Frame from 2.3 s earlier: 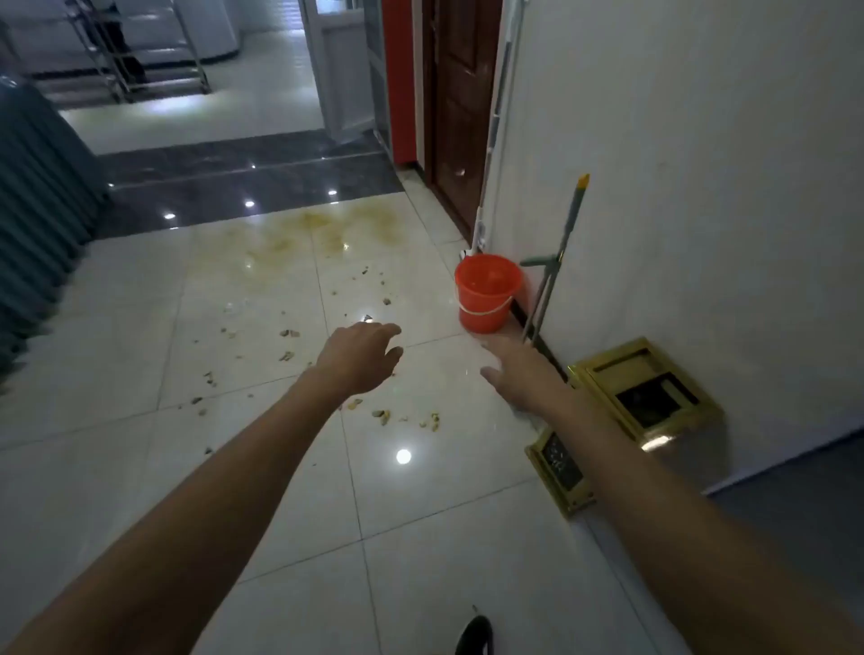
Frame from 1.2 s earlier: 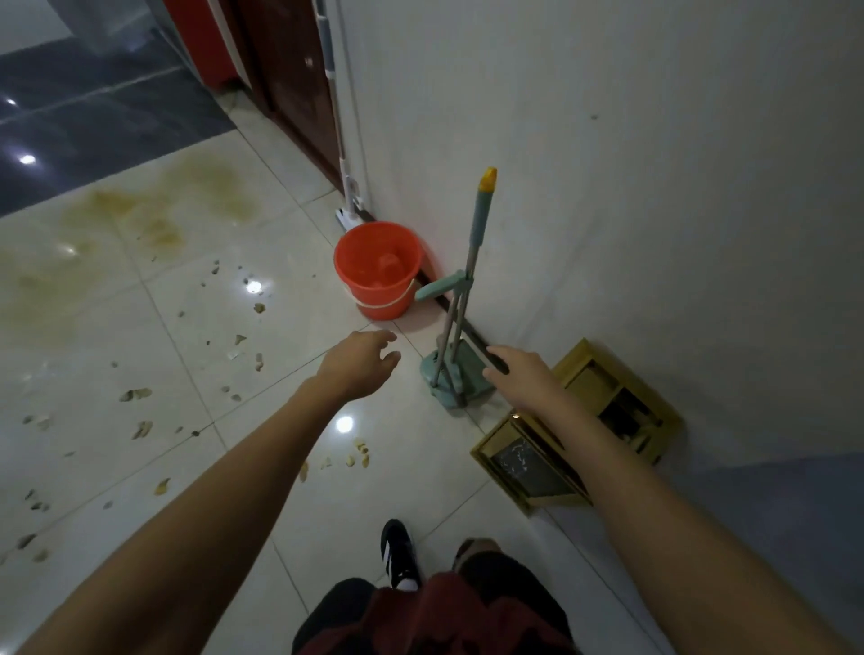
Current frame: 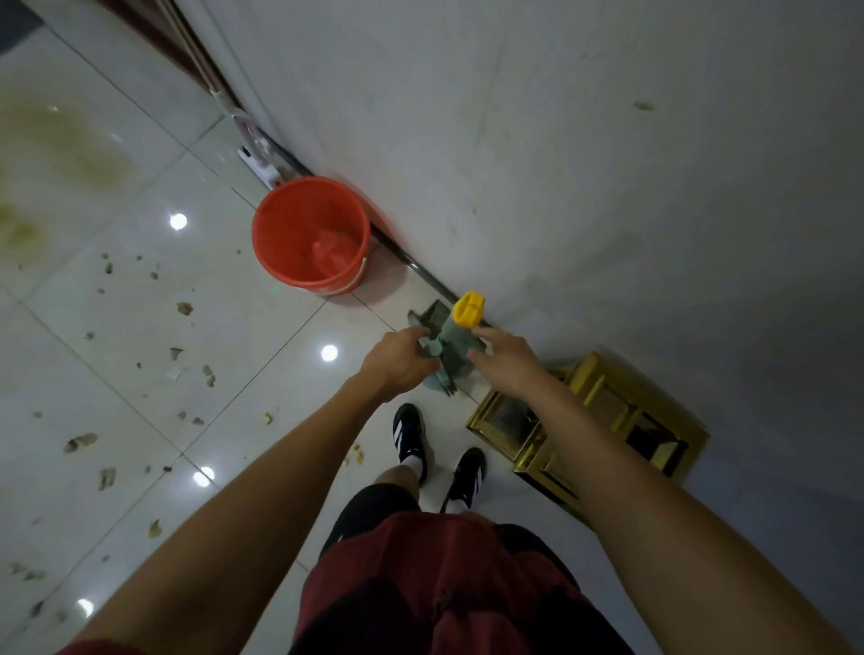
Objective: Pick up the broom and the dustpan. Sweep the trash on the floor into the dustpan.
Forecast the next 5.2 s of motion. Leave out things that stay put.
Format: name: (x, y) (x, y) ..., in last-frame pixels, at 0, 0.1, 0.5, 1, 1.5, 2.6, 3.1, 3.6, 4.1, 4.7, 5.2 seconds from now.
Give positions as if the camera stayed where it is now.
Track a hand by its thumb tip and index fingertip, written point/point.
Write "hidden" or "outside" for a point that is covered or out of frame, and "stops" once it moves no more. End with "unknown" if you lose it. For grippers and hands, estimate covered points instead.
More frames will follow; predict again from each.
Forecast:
green broom with yellow-tipped handle: (455, 331) (454, 334) (430, 362) (421, 430) (405, 488) outside outside outside (339, 621) (303, 634) outside
green long-handled dustpan: (435, 335) (435, 331) (453, 344) (436, 373) (399, 393) (195, 553) (190, 632) outside outside outside outside
scattered trash scraps: (149, 432) (149, 432) (149, 432) (149, 432) (149, 432) (149, 432) (149, 432) (149, 432) (149, 432) (149, 432) outside
left hand: (437, 363)/(429, 337) (437, 367)/(430, 356) (434, 393)/(422, 381) (424, 460)/(424, 458) (406, 536)/(394, 503) outside/(271, 653) outside outside outside outside outside
right hand: (479, 348)/(480, 345) (480, 351)/(480, 346) (490, 378)/(491, 374) (495, 447)/(493, 421) (430, 512)/(424, 483) outside outside outside outside outside outside

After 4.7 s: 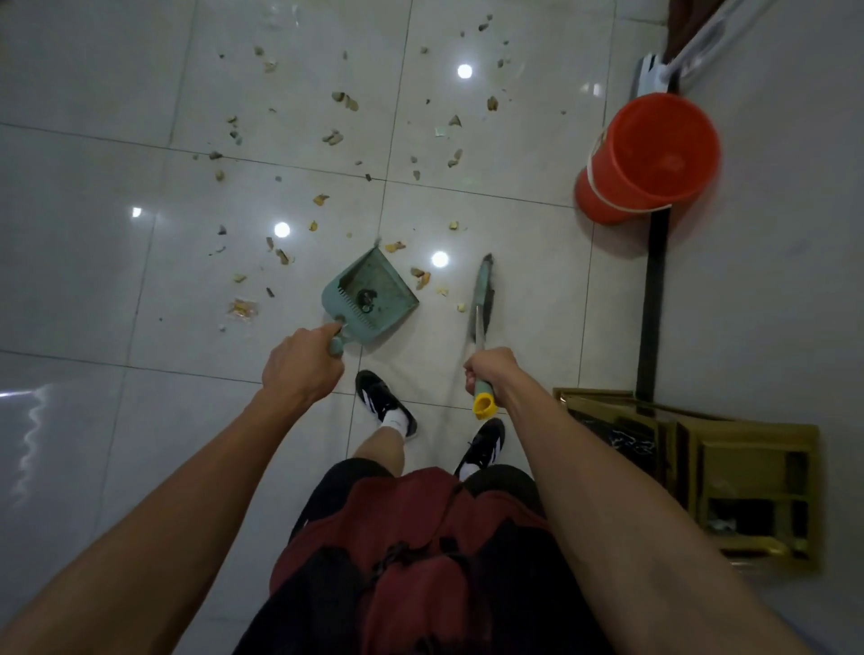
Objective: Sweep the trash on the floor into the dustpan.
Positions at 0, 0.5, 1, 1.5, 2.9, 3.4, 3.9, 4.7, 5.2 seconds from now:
green broom with yellow-tipped handle: (481, 328) (378, 253) (341, 221) (277, 241) (137, 338) (226, 244) (287, 188) (80, 256) (1, 322)
green long-handled dustpan: (369, 298) (282, 260) (259, 270) (231, 326) (97, 427) (130, 326) (178, 244) outside outside
scattered trash scraps: (337, 189) (297, 177) (284, 160) (333, 203) (333, 203) (311, 196) (333, 188) (289, 199) (289, 199)
left hand: (333, 352)/(339, 337) (248, 305)/(255, 296) (235, 319)/(238, 309) (223, 387)/(225, 373) (100, 469)/(110, 453) (142, 357)/(141, 351) (176, 284)/(179, 277) (1, 381)/(11, 373) outside
right hand: (471, 373)/(471, 367) (378, 296)/(376, 289) (360, 267)/(352, 259) (325, 276)/(322, 277) (197, 316)/(205, 315) (286, 229)/(289, 231) (346, 187)/(348, 189) (157, 246)/(165, 250) (64, 315)/(78, 311)

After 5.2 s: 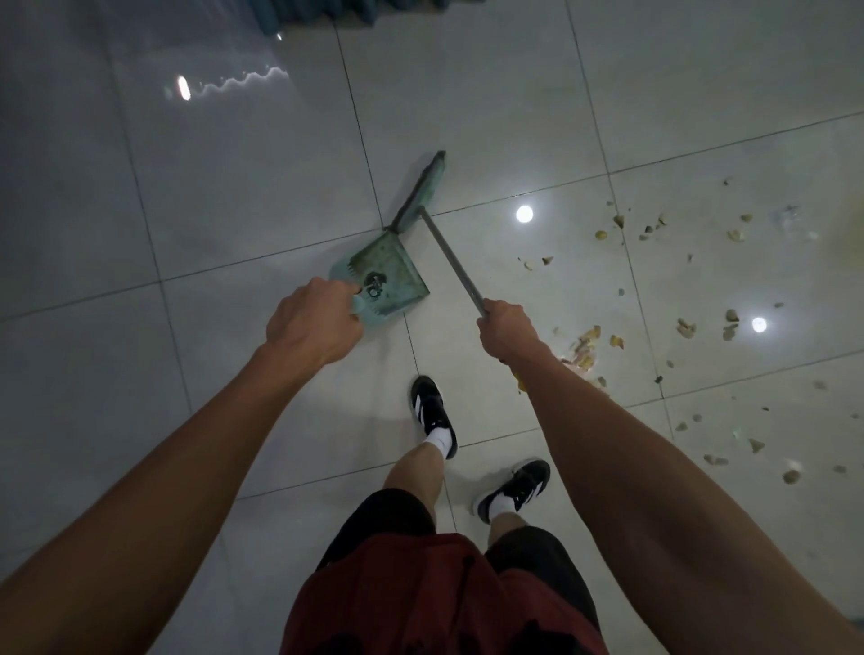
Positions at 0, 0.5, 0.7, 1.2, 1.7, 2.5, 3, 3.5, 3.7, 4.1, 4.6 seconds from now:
green broom with yellow-tipped handle: (451, 259) (532, 319) (589, 370) (686, 482) (616, 488) (626, 552) (801, 539) (827, 503) (787, 462) (699, 369) (717, 236)
green long-handled dustpan: (382, 280) (452, 312) (502, 350) (607, 465) (536, 534) (534, 598) (715, 592) (775, 540) (732, 501) (632, 386) (647, 218)
scattered trash scraps: (607, 340) (607, 340) (620, 360) (636, 404) (635, 408) (635, 408) (650, 400) (636, 384) stops
left hand: (344, 313)/(357, 306) (403, 347)/(420, 332) (453, 379)/(470, 357) (568, 492)/(571, 465) (493, 562)/(502, 541) (508, 640)/(508, 612) (690, 627)/(680, 595) (737, 581)/(729, 548) (693, 543)/(691, 516) (581, 424)/(591, 404) (597, 238)/(603, 229)
right hand: (482, 319)/(485, 316) (559, 384)/(562, 380) (612, 441)/(612, 434) (697, 558)/(691, 547) (654, 562)/(647, 545) (693, 604)/(682, 586) outside/(849, 579) outside (845, 534)/(830, 513) (741, 444)/(737, 433) (741, 311)/(728, 305)

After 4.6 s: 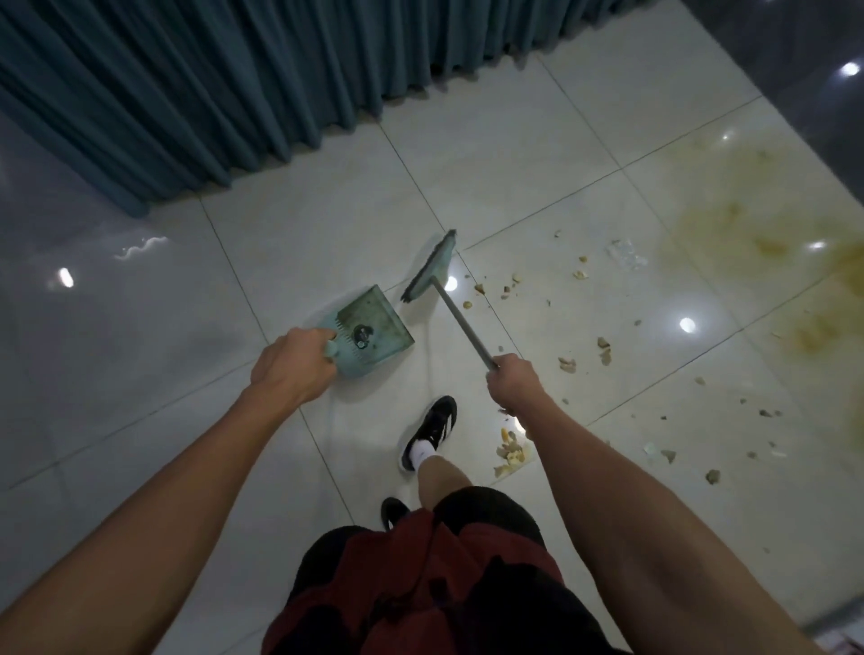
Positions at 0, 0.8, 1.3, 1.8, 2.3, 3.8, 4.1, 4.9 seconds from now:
green broom with yellow-tipped handle: (460, 317) (497, 315) (515, 400) (521, 366) (521, 283) (522, 329) (543, 275) (622, 172)
green long-handled dustpan: (369, 331) (428, 267) (445, 311) (447, 311) (455, 251) (476, 241) (487, 201) (581, 132)
scattered trash scraps: (513, 439) (530, 388) (527, 414) (540, 396) (540, 396) (530, 385) (553, 396) (553, 396)
left hand: (323, 361)/(338, 347) (387, 264)/(399, 266) (411, 290)/(424, 296) (417, 285)/(424, 291) (419, 233)/(430, 236) (455, 210)/(464, 217) (458, 174)/(467, 184) (551, 100)/(549, 107)
right hand: (495, 374)/(494, 368) (508, 384)/(510, 374) (504, 469)/(514, 460) (503, 437)/(507, 433) (521, 343)/(521, 340) (491, 384)/(499, 382) (514, 339)/(517, 337) (605, 219)/(602, 224)

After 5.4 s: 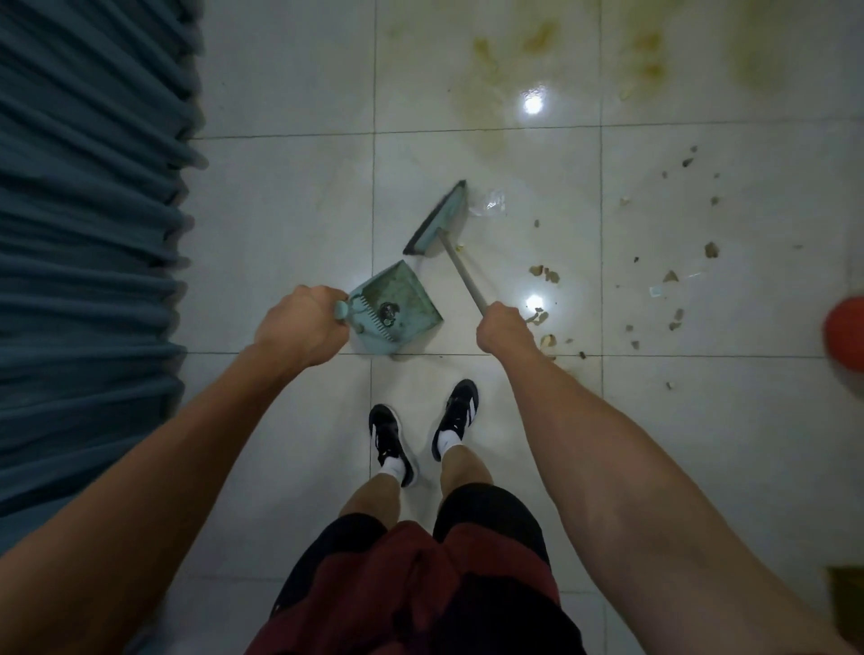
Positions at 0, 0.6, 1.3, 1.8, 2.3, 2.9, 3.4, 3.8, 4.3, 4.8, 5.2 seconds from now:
green broom with yellow-tipped handle: (462, 270) (510, 386) (518, 408) (540, 278) (563, 233) (541, 321) (546, 284) (604, 207) (695, 94) (709, 24) outside
green long-handled dustpan: (393, 309) (395, 364) (424, 383) (451, 278) (491, 201) (479, 227) (455, 201) (524, 119) (647, 13) outside outside
scattered trash scraps: (547, 317) (550, 421) (568, 367) (568, 367) (568, 367) (567, 351) (627, 299) stops
left hand: (339, 320)/(343, 321) (346, 356)/(358, 352) (380, 364)/(393, 358) (397, 267)/(407, 267) (439, 189)/(448, 192) (445, 200)/(461, 201) (421, 171)/(434, 173) (477, 98)/(493, 105) outside outside outside
right hand: (493, 331)/(494, 319) (518, 464)/(521, 449) (517, 488)/(521, 478) (540, 345)/(540, 346) (568, 301)/(564, 299) (526, 386)/(534, 381) (522, 358)/(528, 356) (579, 272)/(578, 278) (667, 155)/(659, 164) (686, 91)/(674, 100) (683, 51)/(673, 62)

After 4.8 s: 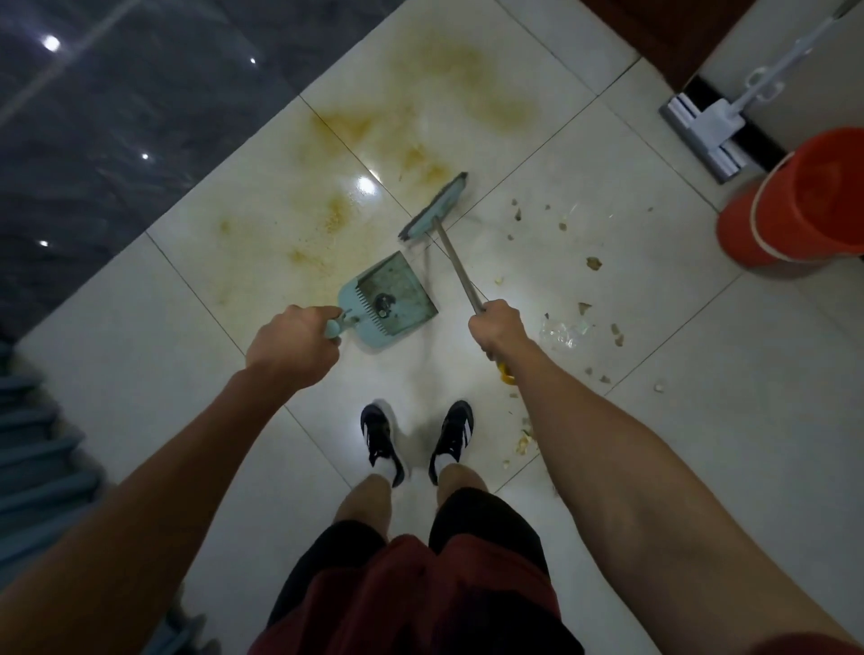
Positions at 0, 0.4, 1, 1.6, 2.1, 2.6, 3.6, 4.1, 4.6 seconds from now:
green broom with yellow-tipped handle: (456, 263) (428, 238) (417, 236) (508, 335) (575, 369) (559, 265) (405, 126) (413, 130) (469, 167)
green long-handled dustpan: (386, 301) (357, 267) (323, 246) (401, 312) (480, 326) (465, 235) (322, 127) (330, 124) (362, 135)
scattered trash scraps: (567, 351) (567, 351) (567, 351) (567, 351) (566, 462) (537, 412) stops
left hand: (330, 332)/(340, 325) (303, 291)/(314, 282) (277, 269)/(285, 257) (345, 322)/(358, 318) (425, 325)/(437, 320) (413, 232)/(420, 234) (272, 156)/(281, 151) (277, 148)/(287, 141) (308, 155)/(314, 154)
right hand: (483, 326)/(479, 322) (454, 294)/(454, 291) (436, 289)/(435, 294) (521, 401)/(518, 405) (578, 435)/(573, 433) (568, 346)/(557, 340) (435, 183)/(436, 185) (438, 185)/(440, 188) (485, 227)/(488, 231)

